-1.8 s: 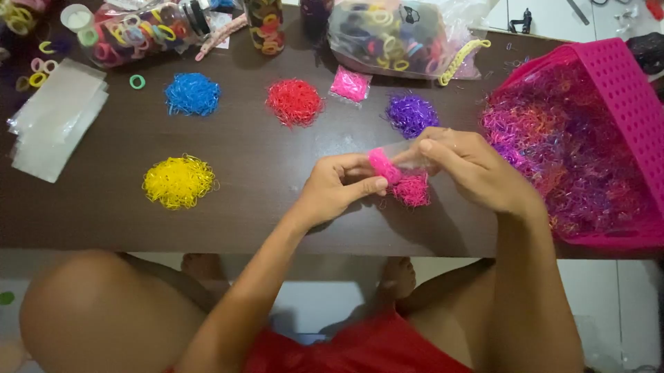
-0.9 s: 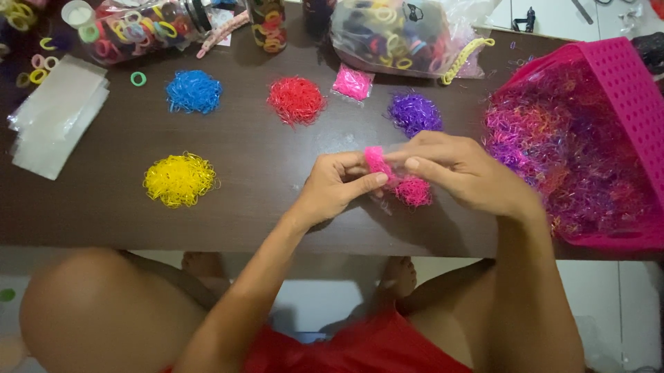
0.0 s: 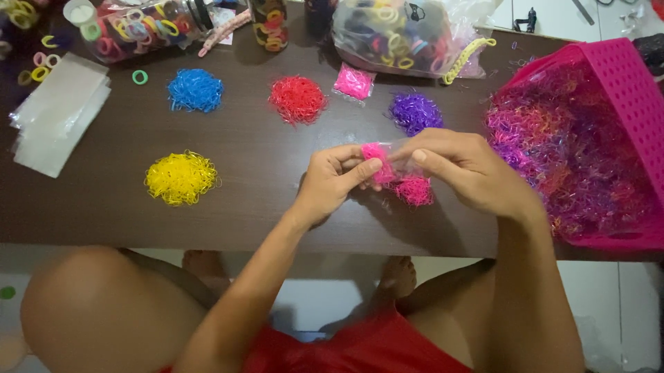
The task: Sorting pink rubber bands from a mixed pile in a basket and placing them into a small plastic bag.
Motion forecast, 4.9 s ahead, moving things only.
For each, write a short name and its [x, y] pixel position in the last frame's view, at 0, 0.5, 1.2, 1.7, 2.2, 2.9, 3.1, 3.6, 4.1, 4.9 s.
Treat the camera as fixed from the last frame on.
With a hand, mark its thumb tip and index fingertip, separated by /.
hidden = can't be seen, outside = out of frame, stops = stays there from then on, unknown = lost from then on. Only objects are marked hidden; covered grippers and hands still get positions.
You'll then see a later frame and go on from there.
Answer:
left hand: [379, 163]/[382, 155] [380, 165]/[383, 156] [371, 152]/[379, 147] [364, 150]/[372, 144] [373, 158]/[374, 144] [374, 158]/[375, 145] [376, 158]/[377, 144] [375, 156]/[375, 141] [371, 160]/[374, 146] [368, 148]/[375, 151]
right hand: [418, 151]/[388, 159] [414, 158]/[385, 152] [423, 139]/[393, 152] [413, 153]/[385, 151] [411, 144]/[384, 159] [401, 155]/[380, 164] [409, 153]/[387, 155] [418, 145]/[400, 150] [403, 152]/[385, 167] [393, 166]/[370, 156]

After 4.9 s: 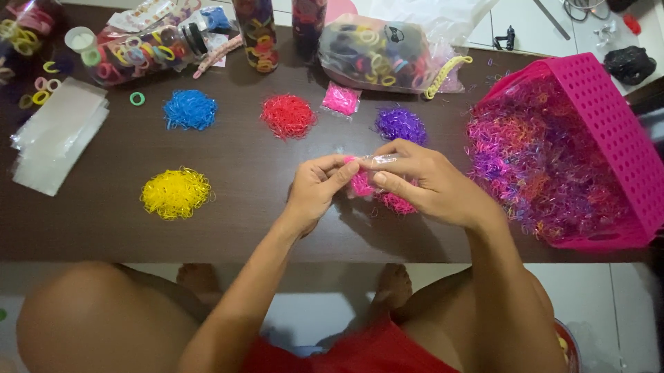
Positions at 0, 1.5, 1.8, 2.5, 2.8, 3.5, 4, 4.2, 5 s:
left hand: [357, 162]/[364, 164] [352, 160]/[362, 158] [364, 169]/[366, 162] [361, 170]/[361, 161] [362, 171]/[363, 162] [366, 180]/[364, 163] [371, 187]/[369, 169] [371, 189]/[372, 174] [373, 195]/[373, 181]
right hand: [379, 179]/[357, 169] [387, 167]/[361, 172] [396, 158]/[374, 162] [393, 166]/[381, 177] [388, 168]/[374, 186] [400, 158]/[396, 194] [407, 165]/[375, 191] [407, 158]/[373, 185] [396, 170]/[383, 196]

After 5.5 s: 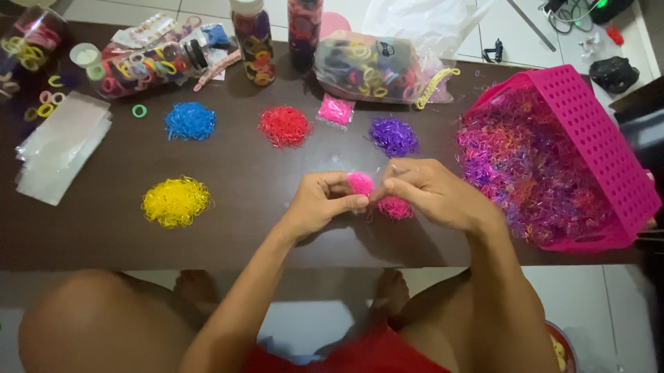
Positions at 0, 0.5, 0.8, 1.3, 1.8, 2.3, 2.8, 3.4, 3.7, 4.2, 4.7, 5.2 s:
clear plastic bag with pink rubber bands: [373, 181] [375, 183] [374, 183] [367, 169] [357, 148] [349, 144] [347, 140] [374, 162] [375, 164] stops
pinch of pink rubber bands: hidden hidden hidden hidden [367, 195] hidden hidden [425, 138] [414, 142] [411, 143] stops
left hand: [364, 203]/[364, 187] [368, 205]/[367, 193] [368, 208]/[369, 198] [359, 179]/[363, 173] [345, 165]/[349, 165] [336, 160]/[341, 157] [336, 158]/[339, 153] [363, 177]/[362, 172] stops
right hand: [385, 179]/[378, 206] [386, 173]/[386, 208] [387, 173]/[376, 201] [408, 147]/[387, 167] [400, 182]/[399, 181] [361, 199]/[363, 189] [360, 203]/[364, 197] [424, 135]/[432, 126] [412, 144]/[417, 136] [412, 143]/[415, 137] [412, 151]/[415, 144] [413, 152]/[414, 147]

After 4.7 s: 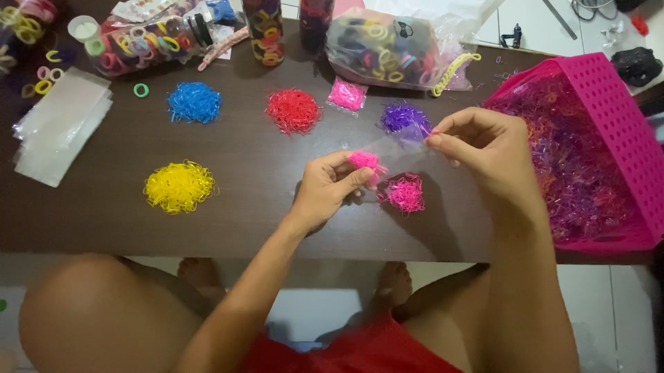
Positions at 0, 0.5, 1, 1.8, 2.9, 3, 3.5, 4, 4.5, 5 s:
clear plastic bag with pink rubber bands: [389, 154] [392, 155] [388, 158] [383, 149] [387, 149] [386, 151] [394, 163] [391, 175] stops
left hand: [377, 168]/[377, 163] [377, 170]/[377, 161] [376, 171]/[376, 162] [366, 160]/[370, 152] [366, 168]/[373, 154] [368, 171]/[373, 155] [374, 178]/[380, 163] stops
right hand: [429, 141]/[433, 133] [431, 142]/[432, 136] [439, 132]/[408, 147] [471, 104]/[419, 120] [448, 131]/[448, 124] [431, 148]/[430, 140] [403, 188]/[391, 161] [397, 200]/[373, 161] [397, 203]/[380, 179] [393, 181]/[384, 190]

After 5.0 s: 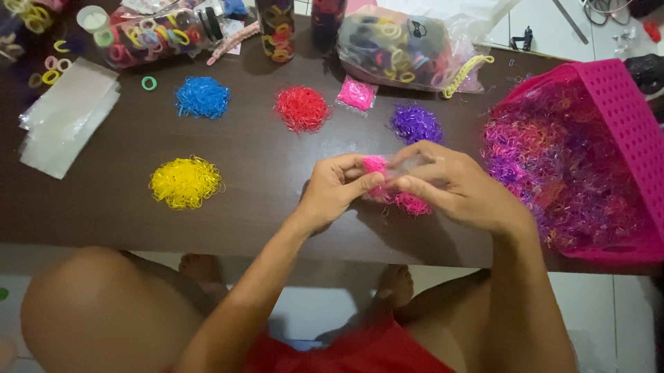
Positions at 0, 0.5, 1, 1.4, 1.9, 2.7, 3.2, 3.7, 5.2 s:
clear plastic bag with pink rubber bands: [393, 176] [396, 174] [386, 147] [373, 132] [380, 136] [385, 139] [396, 152] [397, 157] [397, 171]
pinch of pink rubber bands: hidden hidden hidden hidden hidden [433, 157] [437, 133] [428, 143] hidden
left hand: [379, 182]/[385, 168] [378, 181]/[385, 166] [362, 164]/[369, 147] [353, 148]/[359, 142] [359, 151]/[365, 141] [362, 160]/[370, 146] [374, 169]/[379, 152] [376, 171]/[381, 153] [378, 179]/[384, 166]
right hand: [401, 183]/[391, 192] [409, 191]/[392, 163] [473, 132]/[436, 121] [404, 185]/[402, 182] [390, 208]/[389, 204] [437, 163]/[436, 147] [437, 140]/[444, 125] [430, 148]/[441, 136] [410, 194]/[389, 166]

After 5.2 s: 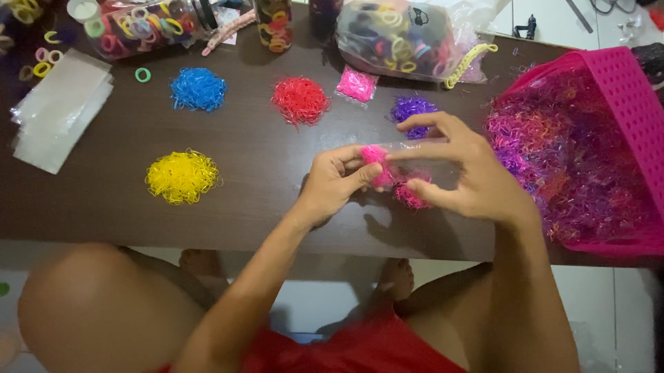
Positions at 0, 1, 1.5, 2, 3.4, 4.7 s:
right hand: [413, 187]/[391, 159] [404, 198]/[383, 172] [409, 192]/[381, 153] [410, 189]/[385, 153] [409, 191]/[384, 157] [403, 192]/[381, 158]

